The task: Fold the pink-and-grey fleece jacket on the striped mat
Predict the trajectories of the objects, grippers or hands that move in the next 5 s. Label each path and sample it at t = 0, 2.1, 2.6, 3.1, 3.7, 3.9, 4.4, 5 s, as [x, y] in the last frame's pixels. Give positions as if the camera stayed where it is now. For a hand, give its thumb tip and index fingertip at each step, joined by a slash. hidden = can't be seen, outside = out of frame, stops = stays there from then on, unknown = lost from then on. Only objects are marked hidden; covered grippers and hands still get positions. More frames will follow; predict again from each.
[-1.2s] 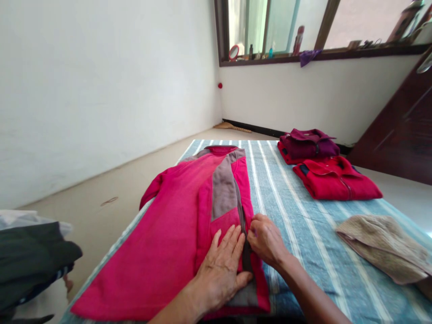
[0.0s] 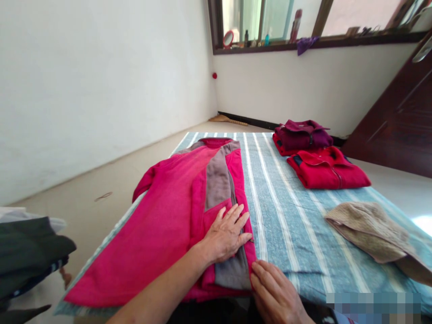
pink-and-grey fleece jacket: [189, 212] [176, 203] [189, 190] [195, 181] [197, 178] [198, 181] [197, 176] [199, 176]
right hand: [260, 290]/[248, 280] [214, 199]/[209, 191] [205, 165]/[211, 157] [207, 163]/[212, 157] [206, 161]/[212, 156] unknown

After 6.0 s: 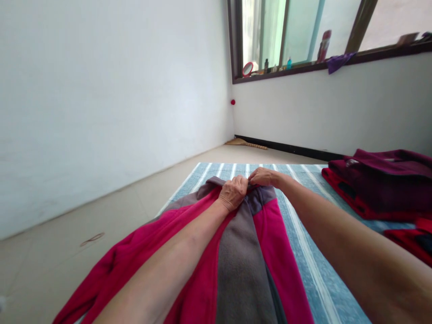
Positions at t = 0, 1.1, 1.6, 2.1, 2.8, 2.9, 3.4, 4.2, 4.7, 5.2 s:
pink-and-grey fleece jacket: [213, 252] [213, 257] [214, 261] [211, 265] [211, 265] [212, 266] [212, 271] stops
left hand: [248, 192]/[246, 184] [230, 185]/[228, 179] [228, 182]/[228, 182] [232, 191]/[228, 188] [231, 192]/[227, 195] stops
right hand: [249, 181]/[250, 183] [252, 185]/[252, 183] [254, 185]/[251, 181] [255, 185]/[251, 183] [239, 185]/[243, 180] [236, 190]/[243, 187] [235, 192]/[244, 190] [236, 191]/[244, 190] [233, 192]/[238, 190] [233, 195]/[239, 192]

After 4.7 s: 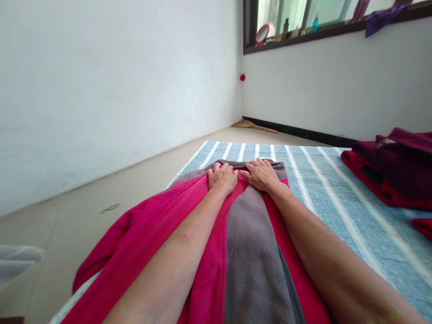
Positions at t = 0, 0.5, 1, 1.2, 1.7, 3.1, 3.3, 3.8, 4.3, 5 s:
pink-and-grey fleece jacket: [219, 241] [219, 244] [218, 257] [216, 280] outside stops
left hand: [237, 170]/[233, 171] [237, 170]/[234, 172] [236, 182]/[231, 178] [238, 235]/[234, 216] outside unknown
right hand: [241, 170]/[246, 169] [240, 173]/[246, 171] [241, 175]/[247, 172] [238, 171]/[245, 167] [223, 238]/[229, 211] outside outside outside outside outside

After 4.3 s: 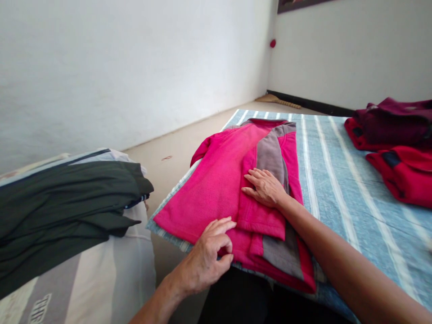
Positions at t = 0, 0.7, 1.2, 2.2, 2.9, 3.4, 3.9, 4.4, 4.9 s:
left hand: [226, 254]/[230, 258] [225, 252]/[230, 258] [222, 251]/[228, 258] [218, 239]/[223, 249] [227, 262]/[229, 223] [235, 242]/[231, 214] [232, 285]/[234, 297] [236, 281]/[240, 290] [207, 272]/[207, 282]

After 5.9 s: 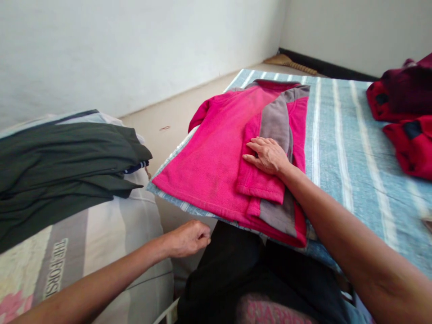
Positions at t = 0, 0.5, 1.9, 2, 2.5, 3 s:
left hand: [207, 242]/[202, 248] [218, 248]/[208, 252] [201, 301]/[204, 303] [182, 288]/[178, 294] [216, 252]/[215, 255] [197, 242]/[203, 239]

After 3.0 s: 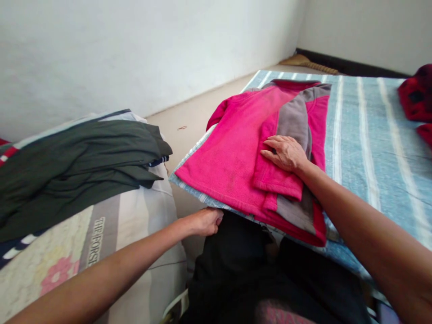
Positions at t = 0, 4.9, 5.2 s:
pink-and-grey fleece jacket: [260, 147] [272, 148] [276, 143]
right hand: [261, 152]/[262, 147] [340, 31]/[332, 41] [339, 68]/[330, 77]

